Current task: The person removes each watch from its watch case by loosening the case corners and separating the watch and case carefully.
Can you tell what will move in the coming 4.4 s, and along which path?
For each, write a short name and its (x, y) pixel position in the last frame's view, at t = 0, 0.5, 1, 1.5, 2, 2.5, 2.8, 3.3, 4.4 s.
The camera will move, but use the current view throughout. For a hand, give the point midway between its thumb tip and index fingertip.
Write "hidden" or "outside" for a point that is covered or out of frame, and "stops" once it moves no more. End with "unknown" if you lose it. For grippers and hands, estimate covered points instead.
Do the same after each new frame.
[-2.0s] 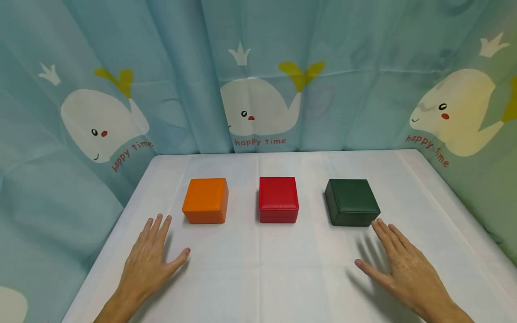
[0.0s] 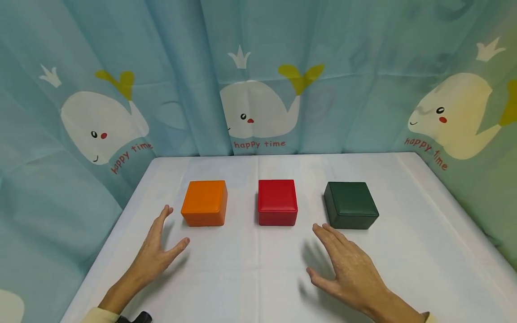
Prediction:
left hand: (177, 221) (177, 215) (180, 211) (183, 209) (186, 205) (188, 201) (190, 199) (193, 197) (199, 200)
right hand: (312, 248) (287, 249) (267, 246) (252, 244) (241, 234) (230, 225) (223, 220) (221, 212) (217, 210)

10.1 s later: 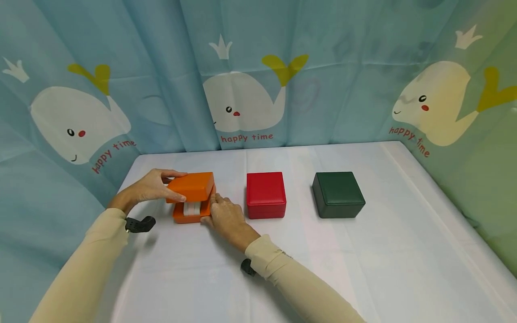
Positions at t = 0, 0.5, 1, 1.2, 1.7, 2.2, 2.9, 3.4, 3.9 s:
left hand: (185, 186) (184, 184) (185, 181) (185, 181) (184, 175) (185, 168) (184, 158) (182, 162) (171, 161)

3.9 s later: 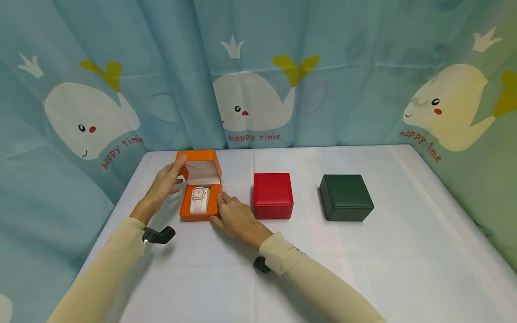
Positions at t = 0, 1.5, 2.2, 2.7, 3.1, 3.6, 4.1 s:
left hand: (179, 159) (196, 196) (198, 198) (197, 198) (195, 198) (195, 197) (194, 194)

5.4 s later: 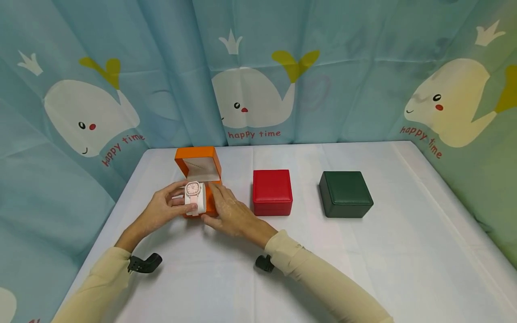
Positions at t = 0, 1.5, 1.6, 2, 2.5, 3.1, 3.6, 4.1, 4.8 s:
pink wristwatch: (193, 191) (196, 213) (196, 214) (195, 214) (193, 214) (195, 219) (190, 222) (189, 223) (188, 226)
white watch cushion: (195, 198) (199, 220) (198, 221) (198, 222) (197, 221) (197, 224) (192, 228) (190, 229) (188, 232)
left hand: (191, 194) (193, 222) (193, 222) (192, 222) (191, 222) (189, 227) (186, 230) (187, 232) (185, 235)
right hand: (204, 200) (195, 222) (195, 222) (195, 224) (194, 223) (190, 223) (186, 227) (185, 227) (184, 231)

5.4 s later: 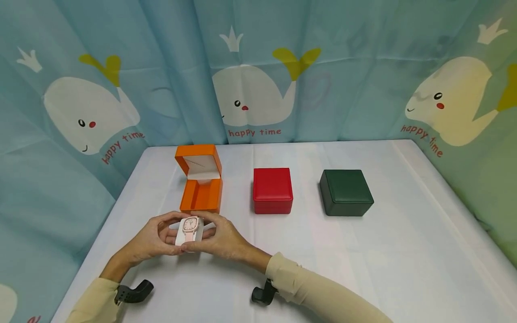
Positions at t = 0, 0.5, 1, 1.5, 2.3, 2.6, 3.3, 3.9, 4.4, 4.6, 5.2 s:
pink wristwatch: (190, 226) (192, 228) (192, 230) (194, 229) (194, 242) (193, 253) (193, 251) (188, 243) (188, 244) stops
white watch cushion: (188, 232) (189, 233) (186, 235) (183, 234) (176, 228) (174, 225) (174, 222) (173, 216) (172, 214) stops
left hand: (188, 236) (189, 233) (185, 238) (181, 237) (174, 230) (173, 228) (174, 224) (171, 216) (170, 214) stops
right hand: (185, 231) (192, 220) (192, 225) (194, 223) (195, 230) (194, 235) (192, 235) (186, 227) (188, 229) stops

